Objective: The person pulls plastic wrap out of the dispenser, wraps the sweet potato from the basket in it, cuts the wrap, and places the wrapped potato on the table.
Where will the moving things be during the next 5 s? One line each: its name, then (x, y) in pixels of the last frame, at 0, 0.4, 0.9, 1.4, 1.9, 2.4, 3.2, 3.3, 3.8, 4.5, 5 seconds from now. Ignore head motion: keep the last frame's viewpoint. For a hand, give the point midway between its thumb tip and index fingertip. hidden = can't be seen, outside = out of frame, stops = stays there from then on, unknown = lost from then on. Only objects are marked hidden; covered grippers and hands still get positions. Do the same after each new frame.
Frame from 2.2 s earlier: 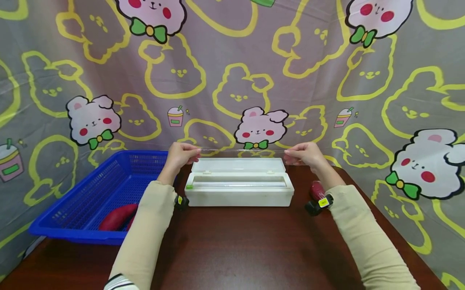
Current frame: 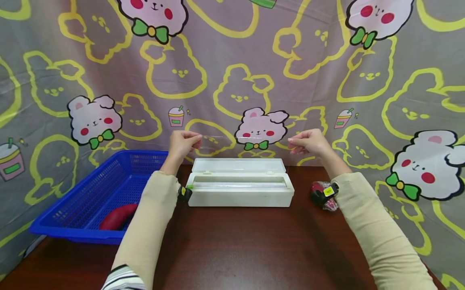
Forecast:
clear plastic wrap sheet: (242, 152) (242, 151) (242, 149) (242, 148) (241, 146) (241, 144) (242, 144) (242, 147) (246, 185) (244, 231) (244, 232)
left hand: (201, 136) (200, 133) (200, 130) (199, 127) (199, 123) (197, 119) (196, 119) (196, 123) (192, 185) (197, 242) (198, 250)
right hand: (289, 141) (289, 139) (290, 136) (289, 131) (289, 126) (290, 121) (292, 120) (294, 124) (312, 186) (296, 243) (289, 247)

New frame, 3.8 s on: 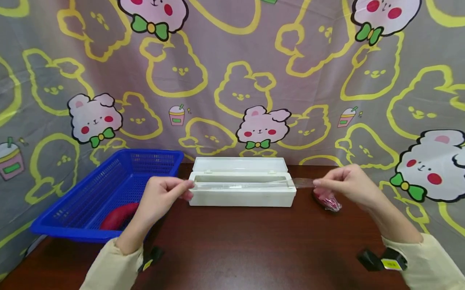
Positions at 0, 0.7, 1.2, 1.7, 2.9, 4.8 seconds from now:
clear plastic wrap sheet: (247, 185) (244, 230) stops
left hand: (192, 186) (197, 243) (199, 251) (200, 254) (160, 193) unknown
right hand: (315, 187) (298, 245) (291, 249) (287, 252) stops

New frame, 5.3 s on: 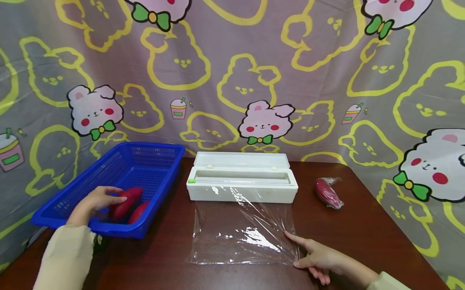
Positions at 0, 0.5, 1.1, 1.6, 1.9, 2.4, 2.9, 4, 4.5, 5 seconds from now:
red sweet potato: hidden (133, 178) (135, 177) (152, 181) (180, 192) (225, 217) (242, 232) (245, 235) stops
right hand: (289, 250) (289, 250) (289, 250) (288, 249) (289, 249) (289, 252) (289, 251) (296, 261) (296, 254) (295, 248)

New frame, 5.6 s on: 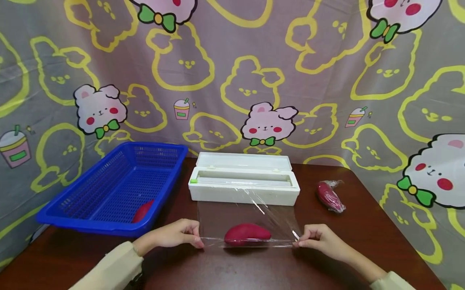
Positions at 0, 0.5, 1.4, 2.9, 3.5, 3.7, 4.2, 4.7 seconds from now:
clear plastic wrap sheet: (247, 219) (247, 216) (245, 210) (246, 202) (247, 201) (247, 202) (246, 205) (245, 208)
red sweet potato: (247, 235) (245, 227) (245, 220) (246, 207) (247, 207) (247, 208) (246, 213) (245, 217)
left hand: (198, 241) (202, 225) (211, 229) (216, 203) (222, 210) (223, 207) (228, 209) (226, 218)
right hand: (300, 246) (292, 227) (279, 226) (270, 209) (270, 206) (269, 211) (267, 217) (266, 220)

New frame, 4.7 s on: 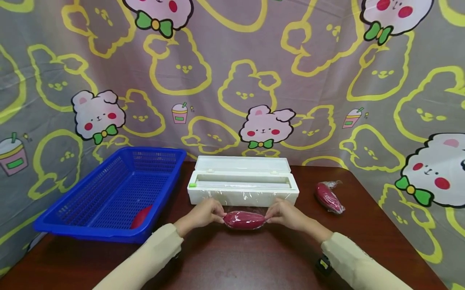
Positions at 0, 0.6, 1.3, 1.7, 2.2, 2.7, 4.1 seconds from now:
left hand: (225, 221) (224, 219) (208, 181) (201, 182) (200, 184) stops
right hand: (265, 222) (265, 222) (262, 214) (256, 214) (251, 212) (226, 190) (194, 184)

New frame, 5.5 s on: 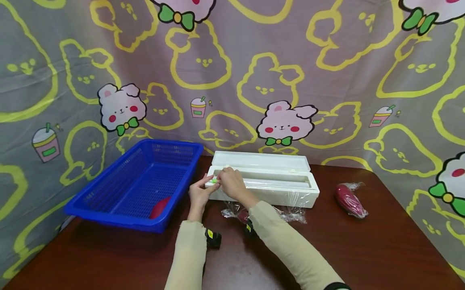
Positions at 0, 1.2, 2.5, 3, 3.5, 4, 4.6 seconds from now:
green slide cutter: (214, 179) (232, 183) (256, 183) (259, 185) (261, 186) (285, 187) (286, 188)
right hand: (219, 183) (232, 184) (253, 185) (258, 187) (261, 188) (285, 188) (288, 189)

